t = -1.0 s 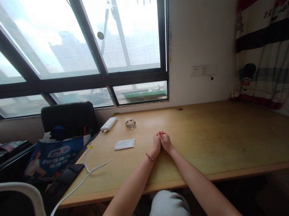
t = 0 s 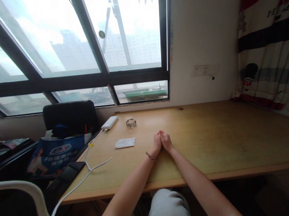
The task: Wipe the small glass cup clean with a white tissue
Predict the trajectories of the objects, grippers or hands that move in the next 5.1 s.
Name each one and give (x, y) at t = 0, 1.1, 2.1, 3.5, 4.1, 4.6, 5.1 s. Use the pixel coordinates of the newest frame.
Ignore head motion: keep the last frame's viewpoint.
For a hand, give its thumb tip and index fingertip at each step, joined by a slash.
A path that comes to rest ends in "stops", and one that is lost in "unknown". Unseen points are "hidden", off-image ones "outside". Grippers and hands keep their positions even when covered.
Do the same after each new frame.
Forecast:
white tissue: (125, 143) (125, 143) (125, 143) (158, 131) (164, 126) (163, 128) (161, 130)
left hand: (163, 131)/(164, 136) (162, 131)/(164, 137) (162, 131)/(164, 138) (158, 135)/(158, 133) (161, 129)/(164, 132) (161, 129)/(163, 130) (154, 127)/(156, 126)
right hand: (160, 132)/(158, 140) (161, 131)/(158, 139) (161, 131)/(158, 139) (172, 127)/(168, 133) (162, 130)/(161, 130) (165, 129)/(164, 129) (169, 128)/(170, 128)

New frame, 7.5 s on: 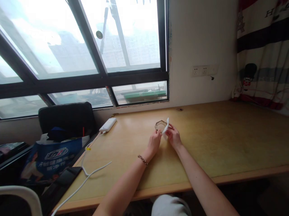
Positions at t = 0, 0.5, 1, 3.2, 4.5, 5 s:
white tissue: (166, 127) (171, 130) hidden (167, 142) (165, 142) (163, 139)
small faceted glass cup: (161, 127) (168, 128) (165, 130) (164, 132) (164, 133) (162, 130)

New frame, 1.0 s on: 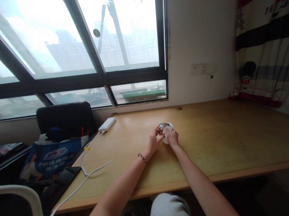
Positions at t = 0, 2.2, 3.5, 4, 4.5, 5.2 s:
white tissue: hidden (166, 141) (164, 142) (162, 138) (164, 135) (164, 141)
left hand: (164, 135)/(161, 126) (164, 134)/(165, 129) (162, 133)/(164, 128) (159, 131)/(162, 127) stops

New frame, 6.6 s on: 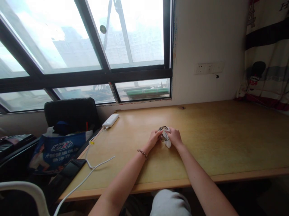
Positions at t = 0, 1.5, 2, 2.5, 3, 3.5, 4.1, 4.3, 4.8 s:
white tissue: (167, 138) (170, 132) (172, 126) (171, 132) (174, 124) (164, 126) (167, 128) (165, 128) (167, 129)
small faceted glass cup: (164, 133) (168, 128) (167, 130) (165, 127) (164, 130) (159, 127) (162, 131) (162, 131) (162, 128)
left hand: (163, 131)/(161, 137) (168, 134)/(163, 127) (168, 134)/(165, 129) (164, 129)/(162, 128) (160, 127)/(162, 130) (158, 126)/(157, 127) (160, 128)/(160, 131) (159, 128)/(160, 133) (161, 128)/(160, 127)
right hand: (167, 131)/(167, 132) (170, 126)/(166, 127) (172, 127)/(172, 126) (169, 128)/(170, 130) (178, 129)/(177, 123) (163, 135)/(160, 130) (159, 132)/(161, 133) (157, 134)/(157, 131) (160, 131)/(159, 130)

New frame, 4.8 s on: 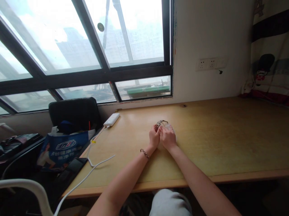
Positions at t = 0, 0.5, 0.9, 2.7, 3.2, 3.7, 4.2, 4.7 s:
white tissue: (168, 128) (165, 132) (167, 133) (173, 124) (166, 121) (176, 130) (169, 122) (165, 119)
small faceted glass cup: (163, 127) (167, 123) (167, 122) (173, 128) (169, 128) (171, 127) (173, 127) (168, 130)
left hand: (161, 127)/(160, 126) (167, 130)/(163, 121) (166, 129)/(168, 128) (172, 136)/(176, 128) (164, 127)/(165, 124) (172, 137)/(177, 136) (164, 131)/(170, 127) (161, 131)/(166, 124)
right hand: (160, 130)/(159, 129) (171, 123)/(167, 121) (173, 122)/(169, 121) (174, 125)/(172, 126) (176, 125)/(174, 127) unknown

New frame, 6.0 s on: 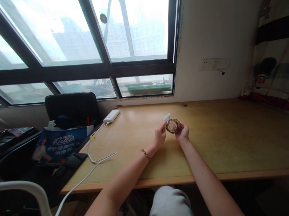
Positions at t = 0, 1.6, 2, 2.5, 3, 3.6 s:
white tissue: (167, 117) (169, 118) (167, 117) (172, 120) (180, 125) (166, 122)
left hand: (166, 128)/(168, 122) (167, 129)/(170, 123) (164, 128)/(166, 122) (167, 131)/(172, 124) (173, 137)/(180, 129) (163, 124)/(168, 124)
right hand: (179, 123)/(179, 126) (182, 123)/(183, 127) (176, 122)/(177, 127) (179, 122)/(177, 122) (182, 122)/(180, 124) (164, 129)/(163, 128)

